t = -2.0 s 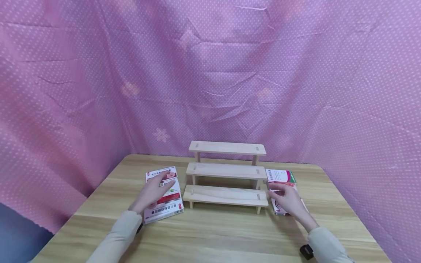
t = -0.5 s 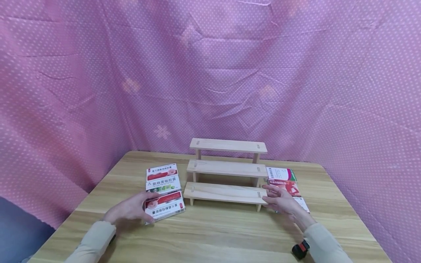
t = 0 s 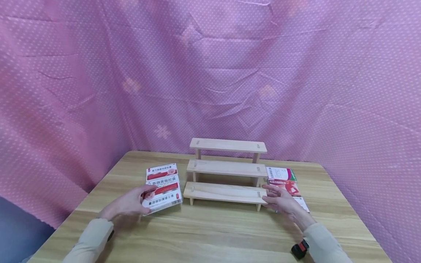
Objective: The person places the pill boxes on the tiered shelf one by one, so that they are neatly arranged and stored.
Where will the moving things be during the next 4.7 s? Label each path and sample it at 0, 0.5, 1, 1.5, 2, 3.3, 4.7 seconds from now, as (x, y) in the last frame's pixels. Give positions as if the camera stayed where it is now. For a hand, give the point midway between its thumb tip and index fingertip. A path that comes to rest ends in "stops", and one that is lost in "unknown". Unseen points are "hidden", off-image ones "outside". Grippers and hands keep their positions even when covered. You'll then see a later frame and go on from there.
red and white pill box: (162, 198) (165, 177) (170, 163) (180, 155) (188, 150) (215, 143) (243, 143)
left hand: (151, 199) (155, 182) (161, 170) (169, 160) (175, 154) (201, 144) (228, 141)

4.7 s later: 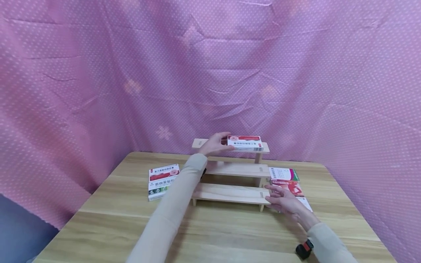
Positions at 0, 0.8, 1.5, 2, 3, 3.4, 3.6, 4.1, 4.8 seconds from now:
green and white pill box: (160, 187) (160, 187) (160, 187) (160, 187) (160, 187) (160, 187) (160, 187) (160, 187) (156, 167)
left hand: (230, 141) (231, 140) (228, 138) (216, 137) (189, 156) (180, 166) (175, 172) (161, 182) (155, 188)

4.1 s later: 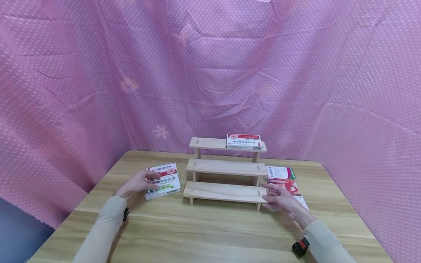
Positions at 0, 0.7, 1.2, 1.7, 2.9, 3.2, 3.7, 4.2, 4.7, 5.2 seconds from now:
green and white pill box: (163, 186) (154, 185) (154, 186) (156, 181) (171, 148) (177, 143) (191, 138) (202, 136) (206, 140) (208, 140)
left hand: (158, 182) (151, 188) (149, 194) (150, 185) (163, 155) (168, 150) (181, 145) (190, 140) (193, 138) (193, 138)

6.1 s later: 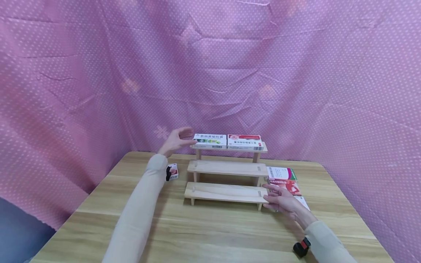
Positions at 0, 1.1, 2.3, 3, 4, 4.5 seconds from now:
red and white pill box: (173, 172) (173, 172) (164, 174) (166, 173) (168, 167) (169, 166)
left hand: (191, 135) (176, 153) (155, 170) (155, 174) (156, 172) (154, 170)

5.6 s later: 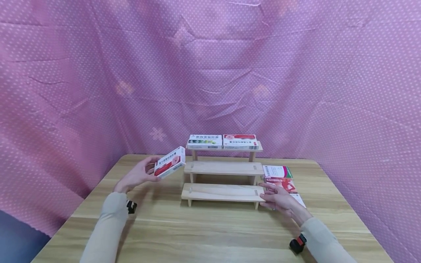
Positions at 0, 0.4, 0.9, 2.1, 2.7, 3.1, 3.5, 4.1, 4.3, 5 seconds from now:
red and white pill box: (170, 162) (179, 166) (191, 165) (203, 164) stops
left hand: (159, 169) (166, 171) (179, 170) (188, 162) (188, 162) (189, 162) (187, 160) (179, 169) (181, 177) (182, 188)
right hand: (258, 188) (258, 189) (258, 188) (258, 188) (258, 188) (258, 188) (258, 188) (271, 190) (278, 191) (287, 196)

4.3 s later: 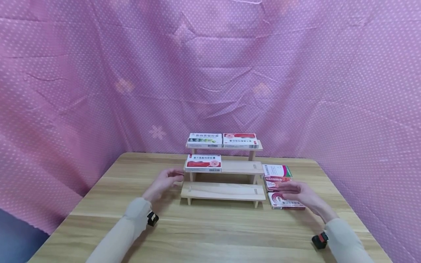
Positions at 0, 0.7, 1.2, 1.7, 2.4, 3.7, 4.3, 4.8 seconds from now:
white pill box with red arcs: (286, 200) (286, 200) (285, 202) (284, 204) (283, 205) (277, 184) (264, 174) (254, 170)
left hand: (181, 175) (181, 186) stops
right hand: (277, 190) (287, 195) (289, 199) (288, 204) (286, 207) (284, 187) (271, 179) (260, 174)

